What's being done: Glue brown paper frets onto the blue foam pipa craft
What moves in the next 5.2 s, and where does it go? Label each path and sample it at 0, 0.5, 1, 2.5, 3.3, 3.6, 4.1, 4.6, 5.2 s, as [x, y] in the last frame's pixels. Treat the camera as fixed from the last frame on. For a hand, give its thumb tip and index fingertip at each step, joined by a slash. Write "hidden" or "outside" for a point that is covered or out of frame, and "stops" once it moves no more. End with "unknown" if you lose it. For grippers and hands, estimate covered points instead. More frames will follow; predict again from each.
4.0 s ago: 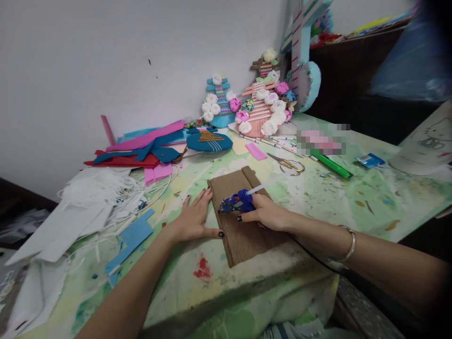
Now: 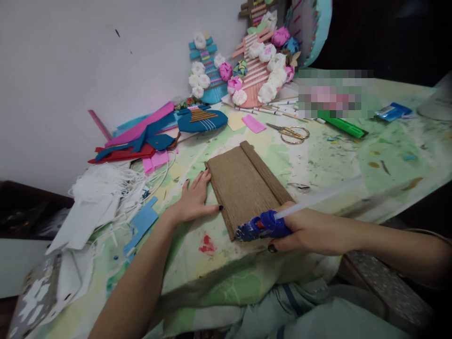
blue hot glue gun: [264, 225] [258, 219] [265, 219] [411, 140] stops
right hand: [273, 245]/[266, 242] [266, 238]/[255, 231] [273, 239]/[265, 235] [330, 190]/[317, 169] [241, 283]/[225, 241] [242, 285]/[226, 240] [243, 286]/[227, 242] [241, 277]/[227, 240] [241, 275]/[227, 240]

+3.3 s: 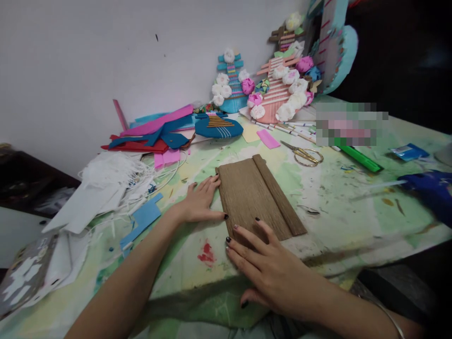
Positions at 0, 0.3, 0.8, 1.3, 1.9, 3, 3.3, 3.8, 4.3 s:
left hand: [225, 215]/[223, 181] [226, 204]/[223, 183] [227, 205]/[223, 184] [224, 198]/[222, 182] [226, 198]/[224, 184] [226, 194]/[223, 173] [227, 184]/[222, 170] [246, 187]/[234, 172] [257, 202]/[243, 182]
right hand: [239, 303]/[227, 253] [241, 306]/[228, 253] [241, 307]/[229, 254] [240, 297]/[229, 253] [240, 294]/[229, 252] [240, 297]/[230, 252] [240, 299]/[230, 254] [240, 300]/[230, 254] [252, 282]/[241, 263]

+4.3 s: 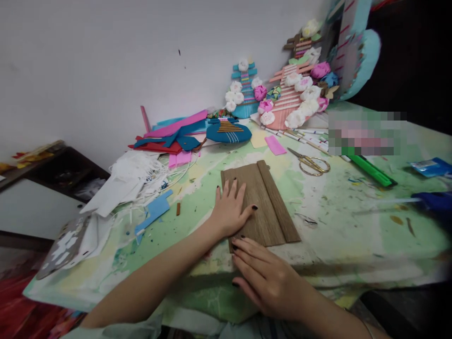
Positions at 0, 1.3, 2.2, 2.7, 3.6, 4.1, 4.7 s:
brown crepe paper sheet: [258, 204] [241, 162] [237, 178] [235, 182] [243, 184] [243, 180] [238, 174]
left hand: [255, 206]/[245, 185] [217, 173]/[209, 164] [221, 178]/[224, 174] [215, 172]/[219, 173] [201, 168]/[203, 167] [199, 167]/[195, 172] [206, 170]/[209, 167]
right hand: [238, 278]/[230, 259] [236, 151]/[234, 142] [245, 162]/[251, 161] [249, 168]/[241, 164] [255, 170]/[243, 159] [259, 164]/[248, 157] [253, 165]/[245, 158]

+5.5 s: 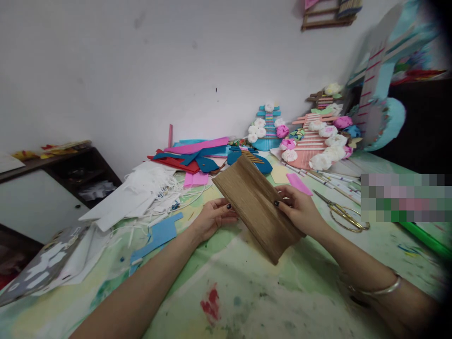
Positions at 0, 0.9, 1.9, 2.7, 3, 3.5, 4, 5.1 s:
brown crepe paper sheet: [257, 206] [259, 202] [265, 192] [266, 189] [266, 189] [261, 196] [266, 213] [234, 201]
left hand: [234, 208]/[236, 202] [243, 215]/[246, 212] [252, 233]/[253, 219] [251, 231]/[251, 218] [250, 235]/[248, 222] [249, 223]/[247, 220] [249, 215]/[245, 215] [235, 204]/[233, 200]
right hand: [277, 202]/[272, 193] [276, 201]/[274, 192] [278, 195]/[283, 188] [281, 193]/[286, 186] [280, 193]/[286, 186] [274, 198]/[274, 188] [269, 209]/[267, 190] [329, 209]/[340, 214]

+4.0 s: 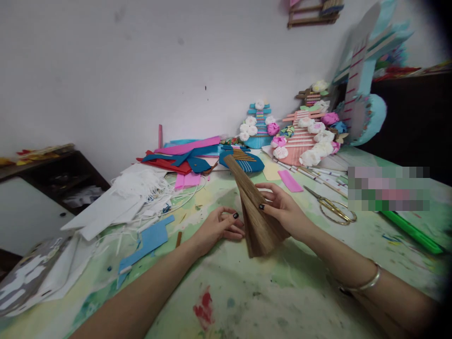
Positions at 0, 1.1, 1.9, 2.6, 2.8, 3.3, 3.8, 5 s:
brown crepe paper sheet: [257, 212] [225, 201] [209, 196] [210, 197] stops
gold-handled scissors: [330, 205] [322, 202] [266, 223] [252, 232] [251, 231] stops
left hand: [240, 214]/[237, 214] [225, 205]/[224, 201] [205, 193]/[199, 185] [208, 194]/[203, 187] [208, 195]/[203, 188] [209, 195]/[203, 188] [209, 195]/[203, 188] [212, 197]/[206, 193]
right hand: [259, 208]/[257, 188] [319, 204]/[328, 208] [262, 222]/[270, 230] [243, 237]/[259, 241] [243, 239]/[258, 242] stops

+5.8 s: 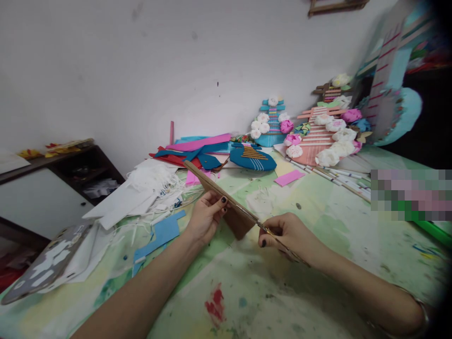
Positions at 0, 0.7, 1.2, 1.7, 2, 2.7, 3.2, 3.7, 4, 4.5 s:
gold-handled scissors: [266, 231] [265, 230] [262, 225] stops
left hand: [229, 198]/[223, 194] [233, 201]/[229, 193] [226, 196]/[222, 190] [227, 196]/[222, 192] [228, 196]/[222, 191] [231, 199]/[226, 193] [233, 200]/[229, 195] [234, 201]/[230, 198] stops
right hand: [252, 241]/[270, 247] [254, 242]/[258, 241] [261, 226]/[262, 223] [260, 229]/[259, 227] [259, 229]/[258, 226] [264, 234]/[260, 229] [259, 231]/[259, 231] [261, 232]/[254, 225] [260, 230]/[255, 229] [258, 232]/[258, 231]

